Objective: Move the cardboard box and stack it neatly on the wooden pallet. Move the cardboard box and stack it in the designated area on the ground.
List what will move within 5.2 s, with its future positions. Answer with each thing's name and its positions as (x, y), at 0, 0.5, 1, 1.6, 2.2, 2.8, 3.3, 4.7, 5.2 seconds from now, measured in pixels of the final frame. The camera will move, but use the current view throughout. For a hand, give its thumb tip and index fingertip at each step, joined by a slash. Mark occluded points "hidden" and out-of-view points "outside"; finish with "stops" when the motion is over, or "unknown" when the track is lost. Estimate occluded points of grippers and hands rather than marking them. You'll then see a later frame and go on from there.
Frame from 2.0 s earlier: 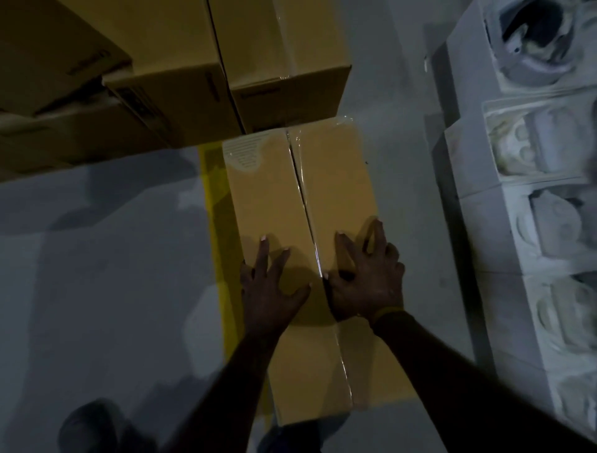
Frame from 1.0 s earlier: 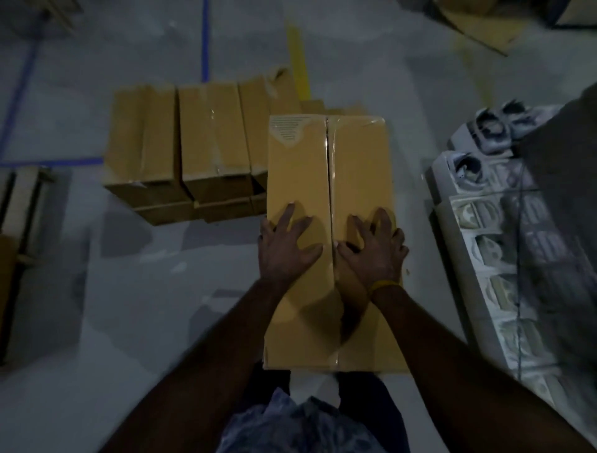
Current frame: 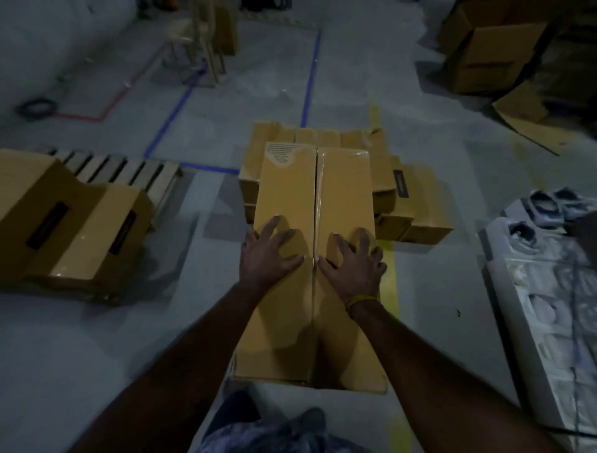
cardboard box with a torn pale patch: (313, 257) (220, 249) (171, 232) (132, 233) (120, 257) (120, 259) (103, 241) stops
left hand: (305, 257)/(292, 228) (133, 245)/(128, 220) (57, 201)/(52, 180) (21, 176)/(21, 161) (19, 197)/(28, 185) (28, 214)/(35, 198) (32, 200)/(36, 181) (145, 120)/(148, 97) (175, 90)/(184, 73)
right hand: (318, 259)/(337, 236) (151, 244)/(176, 221) (73, 200)/(100, 181) (38, 177)/(62, 164) (34, 203)/(57, 190) (49, 222)/(66, 204) (39, 197)/(56, 179) (160, 123)/(176, 109) (180, 93)/(197, 82)

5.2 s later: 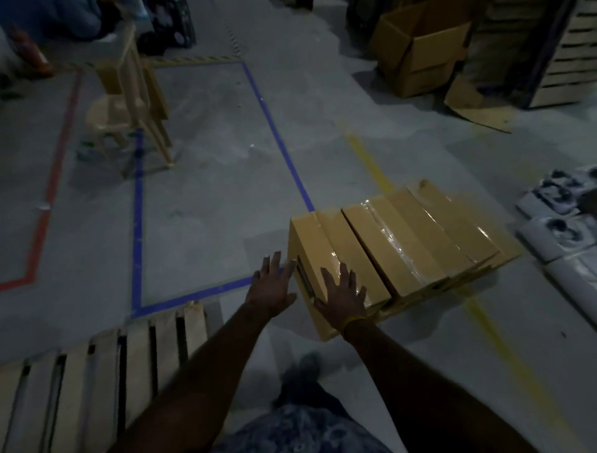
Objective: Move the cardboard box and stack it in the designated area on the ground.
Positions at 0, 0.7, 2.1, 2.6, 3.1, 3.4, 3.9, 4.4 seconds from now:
taped cardboard box with a pale corner: (336, 262) (336, 262) (335, 262) (322, 259) (260, 248) (223, 235) (155, 245) outside
left hand: (296, 294)/(291, 257) (333, 222)/(345, 202) (342, 244)/(359, 246) (323, 242)/(337, 246) (257, 233)/(271, 235) (220, 223)/(234, 225) (152, 235)/(166, 240) outside/(8, 328)
right hand: (315, 299)/(326, 266) (343, 227)/(358, 212) (327, 243)/(333, 260) (315, 247)/(317, 261) (250, 238)/(253, 251) (214, 228)/(217, 240) (140, 239)/(142, 253) outside

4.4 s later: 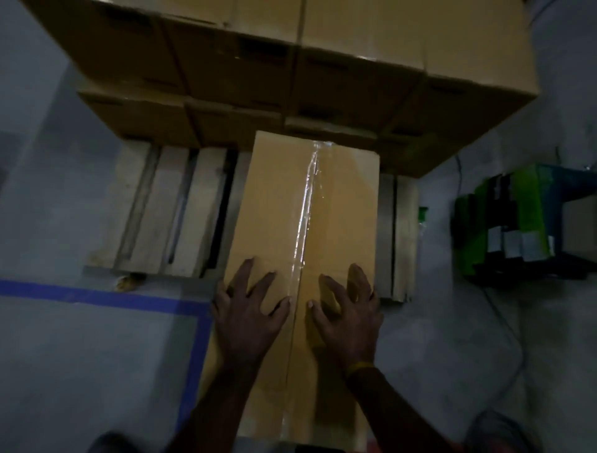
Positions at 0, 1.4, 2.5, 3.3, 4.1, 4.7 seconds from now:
taped cardboard box with a pale corner: (300, 280) (408, 230) stops
left hand: (289, 302)/(272, 275) (371, 282)/(358, 239) unknown
right hand: (313, 306)/(325, 281) (399, 292)/(411, 252) unknown

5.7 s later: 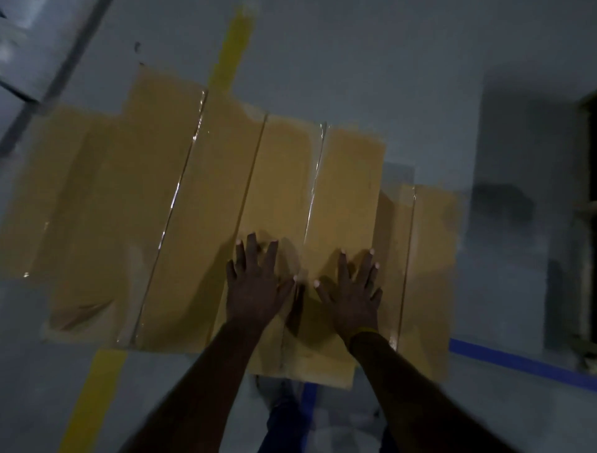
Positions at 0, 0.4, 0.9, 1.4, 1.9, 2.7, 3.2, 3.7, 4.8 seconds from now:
taped brown cardboard box: (306, 248) (309, 248) (364, 301) outside hidden outside outside outside outside
left hand: (294, 275)/(272, 239) (298, 277)/(279, 241) (368, 328)/(350, 299) outside unknown
right hand: (316, 281)/(346, 248) (315, 284)/(350, 248) (382, 336)/(422, 301) outside unknown

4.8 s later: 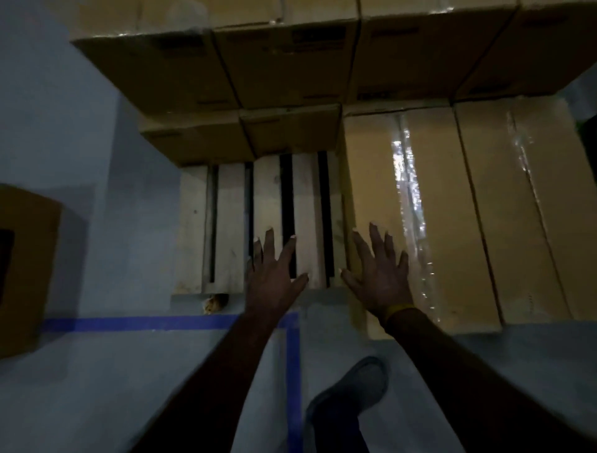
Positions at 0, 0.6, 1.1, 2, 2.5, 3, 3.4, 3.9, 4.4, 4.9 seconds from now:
left hand: (306, 272)/(290, 234) outside outside unknown
right hand: (343, 269)/(358, 228) outside outside unknown

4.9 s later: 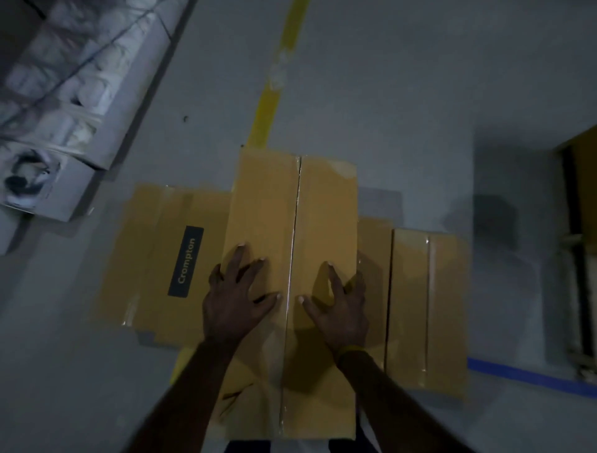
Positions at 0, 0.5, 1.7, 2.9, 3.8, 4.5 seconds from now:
cardboard box with a torn flap: (289, 290) (425, 406) hidden outside outside outside
left hand: (280, 296)/(260, 259) (449, 447)/(385, 354) unknown
right hand: (300, 298)/(331, 262) (480, 436)/(522, 344) unknown

